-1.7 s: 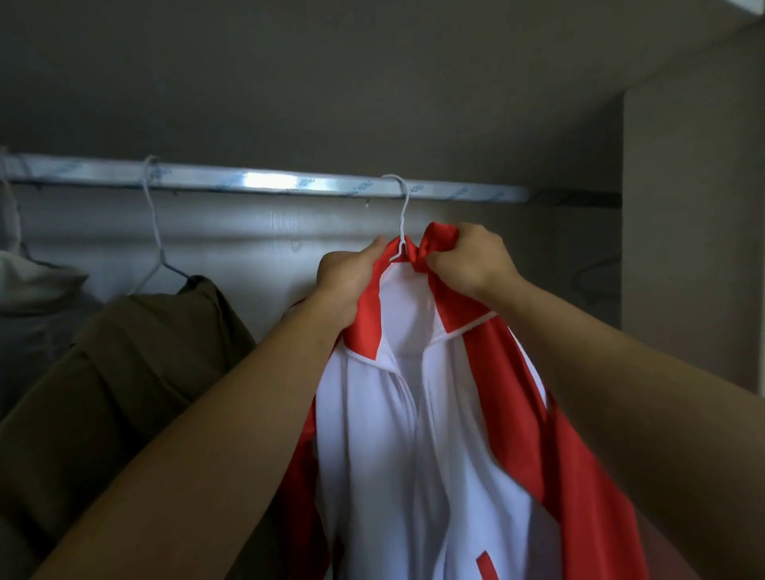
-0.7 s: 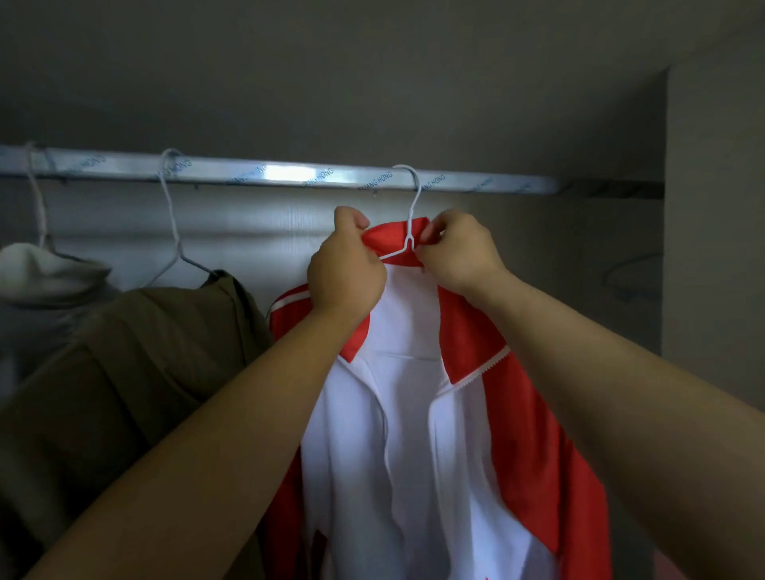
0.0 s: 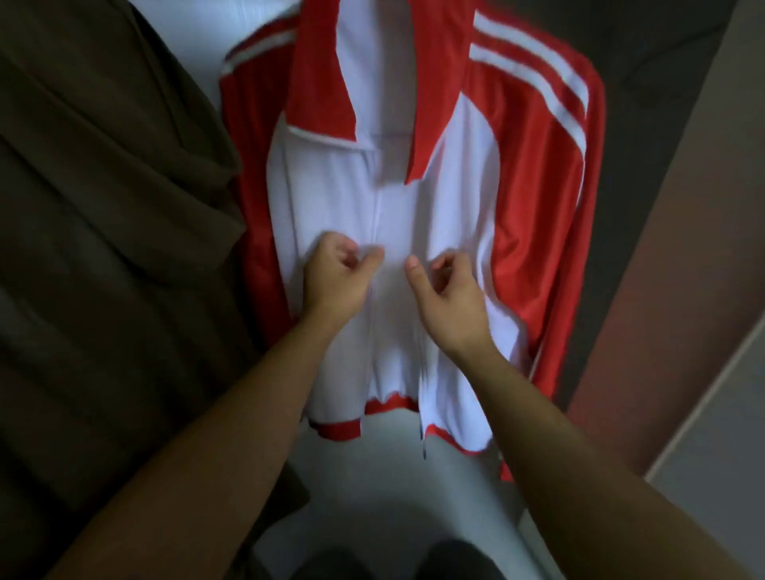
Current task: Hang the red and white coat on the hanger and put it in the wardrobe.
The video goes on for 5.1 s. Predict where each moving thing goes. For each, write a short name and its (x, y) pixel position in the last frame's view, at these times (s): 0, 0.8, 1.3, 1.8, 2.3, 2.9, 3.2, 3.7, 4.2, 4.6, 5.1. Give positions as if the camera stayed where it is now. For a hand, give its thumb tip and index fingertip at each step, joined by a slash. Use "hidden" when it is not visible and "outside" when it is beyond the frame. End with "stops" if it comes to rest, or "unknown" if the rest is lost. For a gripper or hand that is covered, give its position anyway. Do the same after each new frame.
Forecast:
red and white jacket: (406, 221) (391, 270) (402, 292) (398, 296) (394, 297) (384, 297) (384, 298) (386, 294) (382, 295) (384, 296) (390, 294)
left hand: (377, 253)/(356, 254) (336, 428)/(338, 425) (359, 459)/(358, 455) (376, 468)/(362, 456) (371, 466)/(365, 474) (361, 467)/(357, 451) (365, 463)/(363, 448) (366, 463)/(367, 450) (366, 453)/(357, 444) (375, 460)/(357, 447) (375, 472)/(358, 462)
right hand: (410, 259)/(433, 272) (413, 457)/(420, 461) (393, 477)/(394, 460) (387, 489)/(381, 481) (377, 498)/(371, 494) (386, 481)/(386, 476) (382, 484)/(379, 478) (379, 492)/(381, 476) (381, 495)/(381, 484) (379, 491)/(377, 484) (379, 495)/(378, 492)

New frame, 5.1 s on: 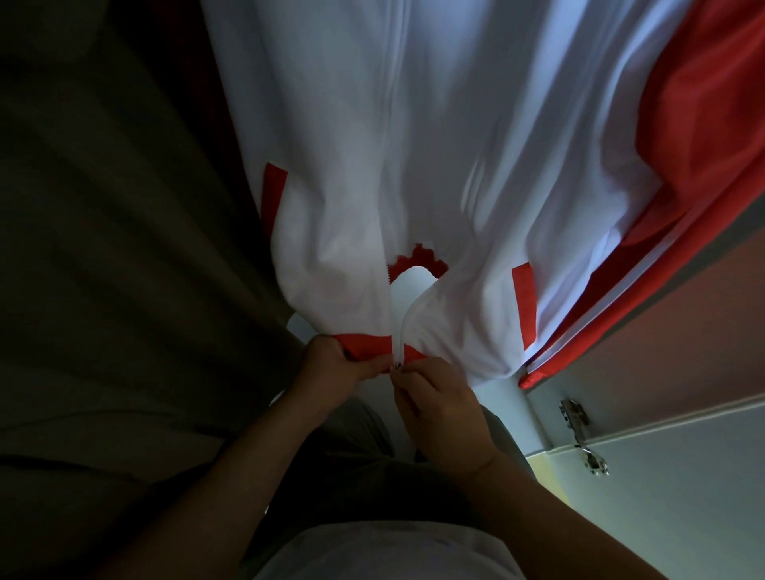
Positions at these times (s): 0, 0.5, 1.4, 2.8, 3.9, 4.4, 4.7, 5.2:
red and white jacket: (436, 126) (449, 124) (449, 90) (464, 64) outside outside outside outside
left hand: (395, 357)/(376, 342) (389, 366)/(385, 356) (376, 331)/(352, 348) (398, 301)/(388, 318) (429, 123)/(401, 152) outside outside outside
right hand: (399, 383)/(398, 379) (397, 377)/(392, 381) (405, 330)/(402, 334) (396, 306)/(390, 336) outside outside unknown

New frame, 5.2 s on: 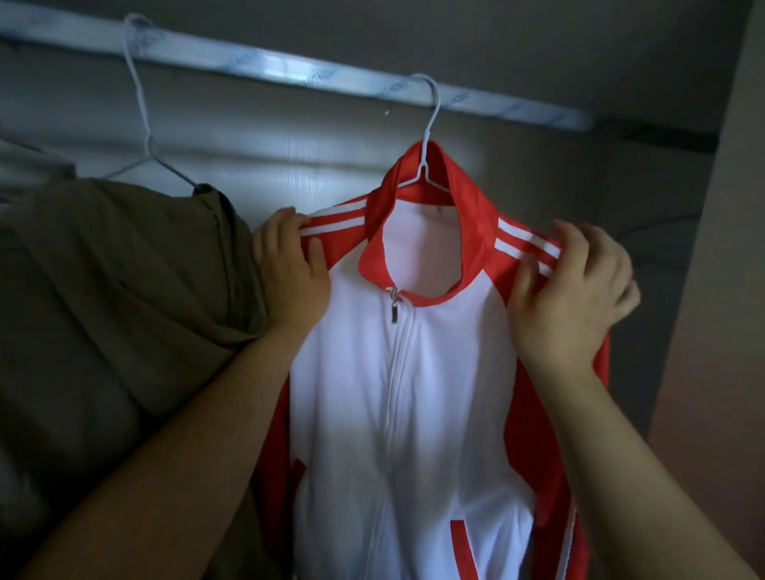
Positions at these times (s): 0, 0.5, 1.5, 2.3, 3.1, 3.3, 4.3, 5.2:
red and white jacket: (418, 401) (416, 384) (417, 397) (412, 395) (419, 398) (418, 397) (383, 432) (348, 369)
white wire hanger: (423, 165) (422, 165) (423, 164) (415, 163) (409, 157) (408, 160) (363, 130) hidden
left hand: (309, 245)/(306, 229) (333, 194)/(334, 222) (269, 204)/(289, 241) (275, 224)/(285, 244) (268, 222)/(286, 249) (249, 241)/(274, 266) (353, 150)/(367, 134) (610, 261)/(580, 274)
right hand: (537, 257)/(558, 233) (533, 216)/(525, 230) (589, 282)/(589, 267) (625, 253)/(608, 310) (569, 192)/(556, 236) (537, 227)/(545, 249) (431, 267)/(442, 286) outside

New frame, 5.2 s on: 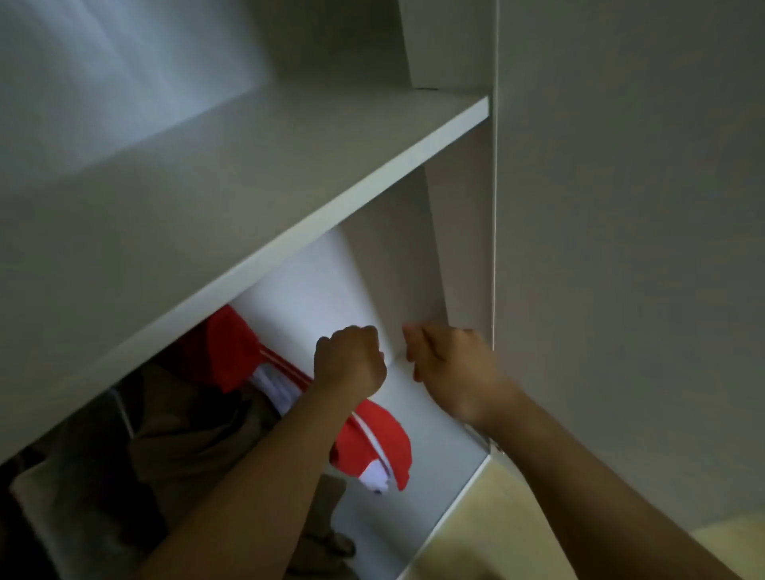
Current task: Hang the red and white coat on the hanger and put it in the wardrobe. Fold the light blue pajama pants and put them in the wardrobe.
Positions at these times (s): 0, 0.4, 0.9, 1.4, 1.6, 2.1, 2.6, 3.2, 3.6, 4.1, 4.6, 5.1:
red and white jacket: (299, 395) (299, 395) (297, 409) (282, 415) (279, 424) (257, 419) hidden hidden hidden hidden hidden hidden
left hand: (378, 345)/(371, 341) (338, 366)/(339, 353) (222, 341)/(186, 335) (208, 345)/(215, 355) (201, 351)/(209, 360) (387, 404)/(382, 400) unknown
right hand: (409, 323)/(414, 362) (382, 390)/(389, 425) (341, 435)/(350, 435) (269, 406)/(265, 376) (271, 405)/(261, 373) (433, 438)/(428, 465) unknown

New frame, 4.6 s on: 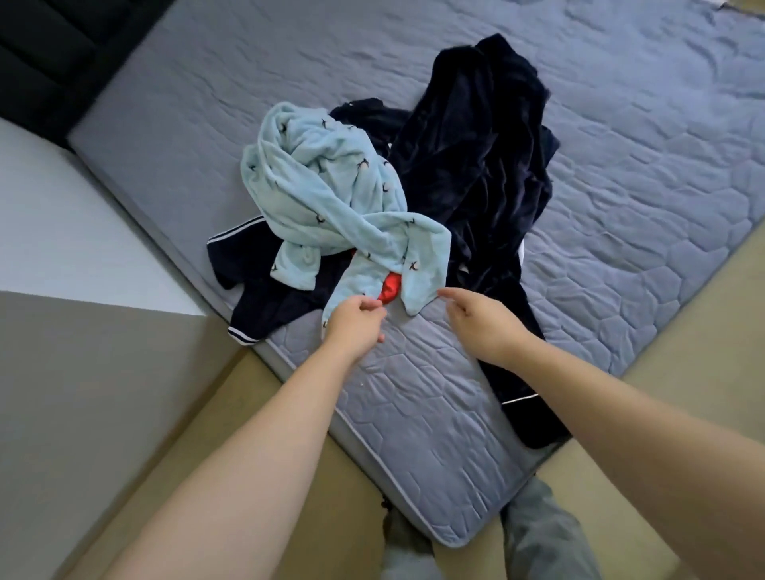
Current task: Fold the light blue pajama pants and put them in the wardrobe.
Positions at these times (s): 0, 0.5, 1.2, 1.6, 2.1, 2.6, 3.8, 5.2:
light blue pajama pants: (347, 203) (358, 221) (328, 256) (263, 344) (218, 406) (218, 424) (137, 387) (179, 351)
left hand: (379, 307)/(380, 304) (405, 269)/(395, 259) (321, 313)/(315, 304) (119, 411)/(130, 378) outside/(53, 520) outside outside unknown
right hand: (450, 300)/(441, 285) (444, 307)/(441, 305) (410, 333)/(417, 312) (285, 394)/(300, 385) (96, 451)/(124, 459) outside outside unknown

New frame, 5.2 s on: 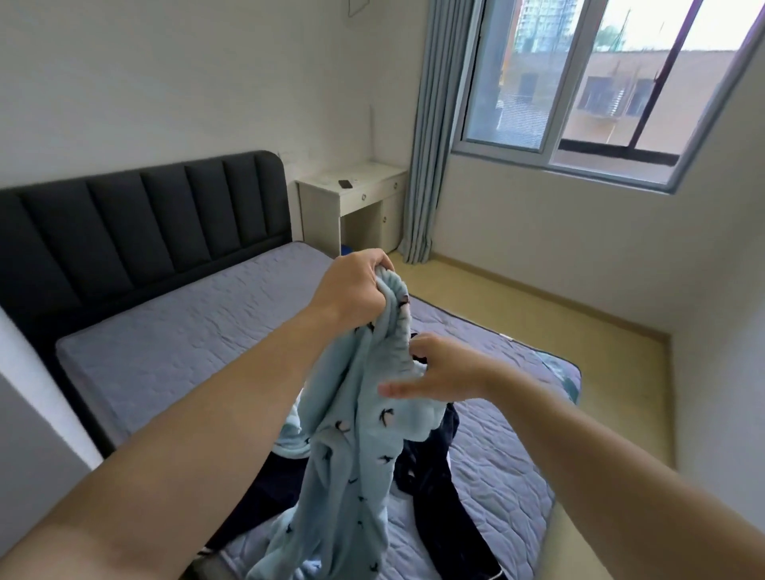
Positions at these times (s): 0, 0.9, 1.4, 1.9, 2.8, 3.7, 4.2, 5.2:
light blue pajama pants: (359, 419) (399, 383) (383, 305) (392, 341) (415, 342) (406, 350) (382, 326) (419, 326)
left hand: (367, 291)/(389, 280) (283, 308)/(287, 295) (280, 165)/(276, 167) (248, 212)/(269, 224) (303, 166)/(304, 152) (305, 165)/(347, 171) (310, 184)/(347, 179) (398, 195)/(401, 178)
right hand: (375, 388)/(394, 379) (445, 287)/(473, 288) (476, 167)/(451, 158) (491, 213)/(489, 224) (500, 211)/(496, 193) (433, 273)/(357, 258) (455, 213)/(425, 200) (467, 179)/(476, 181)

